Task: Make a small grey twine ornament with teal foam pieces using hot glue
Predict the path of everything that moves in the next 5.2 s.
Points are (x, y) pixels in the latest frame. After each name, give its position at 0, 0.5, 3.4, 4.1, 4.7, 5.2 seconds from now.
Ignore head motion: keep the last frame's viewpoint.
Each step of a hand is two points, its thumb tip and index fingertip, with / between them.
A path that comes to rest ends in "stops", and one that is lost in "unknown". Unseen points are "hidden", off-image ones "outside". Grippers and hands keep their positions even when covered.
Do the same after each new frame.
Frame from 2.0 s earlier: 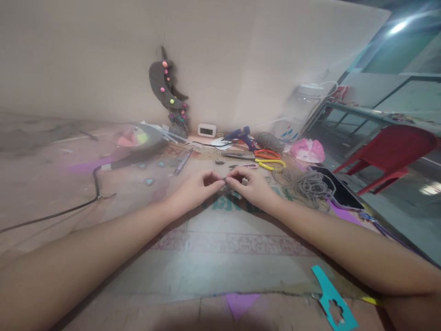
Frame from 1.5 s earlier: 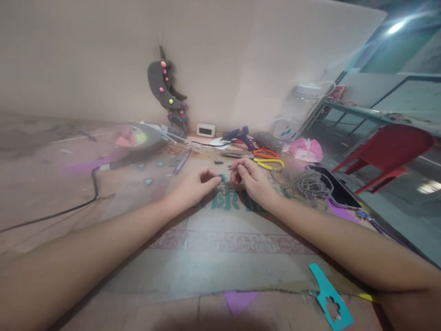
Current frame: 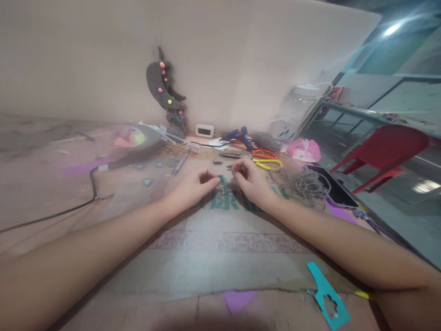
blue hot glue gun: (236, 134) (236, 134) (254, 178) stops
right hand: (235, 174)/(233, 172) (232, 173)/(231, 166) (243, 184)/(252, 185) stops

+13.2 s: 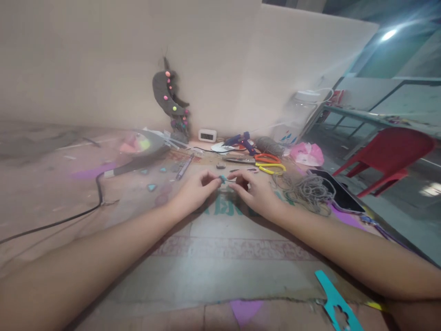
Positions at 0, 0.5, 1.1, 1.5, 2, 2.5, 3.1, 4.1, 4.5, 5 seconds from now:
teal foam piece on grey twine: (223, 179) (224, 180) (224, 180) (224, 179) (226, 181) stops
left hand: (222, 180)/(217, 185) (225, 182)/(220, 187) (224, 182)/(219, 186) (224, 182)/(218, 186) (226, 184)/(220, 188) (229, 187)/(228, 184) (229, 187)/(230, 188) (229, 186)/(235, 185) (228, 186)/(234, 190) (228, 183)/(228, 190)

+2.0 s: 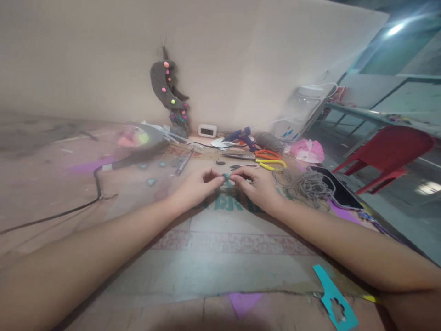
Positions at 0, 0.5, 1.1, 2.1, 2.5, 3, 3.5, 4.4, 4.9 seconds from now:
left hand: (226, 179)/(220, 184) (229, 183)/(228, 179) (229, 182)/(230, 184) (230, 181)/(235, 181) (229, 181)/(234, 185) (228, 178)/(228, 185) (230, 178)/(231, 180) (224, 168)/(223, 165) (223, 172)/(220, 177)

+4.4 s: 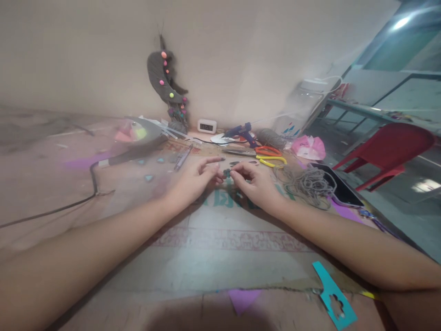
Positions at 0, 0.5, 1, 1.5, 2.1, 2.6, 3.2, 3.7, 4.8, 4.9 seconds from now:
left hand: (224, 164)/(223, 161) (222, 168)/(220, 173) (225, 174)/(223, 166) (224, 174)/(224, 168) (222, 167)/(224, 176) (226, 178)/(224, 182) (226, 178)/(223, 184) (226, 178)/(223, 182) stops
right hand: (231, 173)/(231, 177) (230, 175)/(230, 179) (229, 177)/(230, 181) (229, 177)/(230, 182) (230, 174)/(230, 178) (230, 173)/(228, 173) (228, 173)/(226, 175) (238, 160)/(240, 162) (242, 158)/(242, 164) (243, 159)/(242, 163)

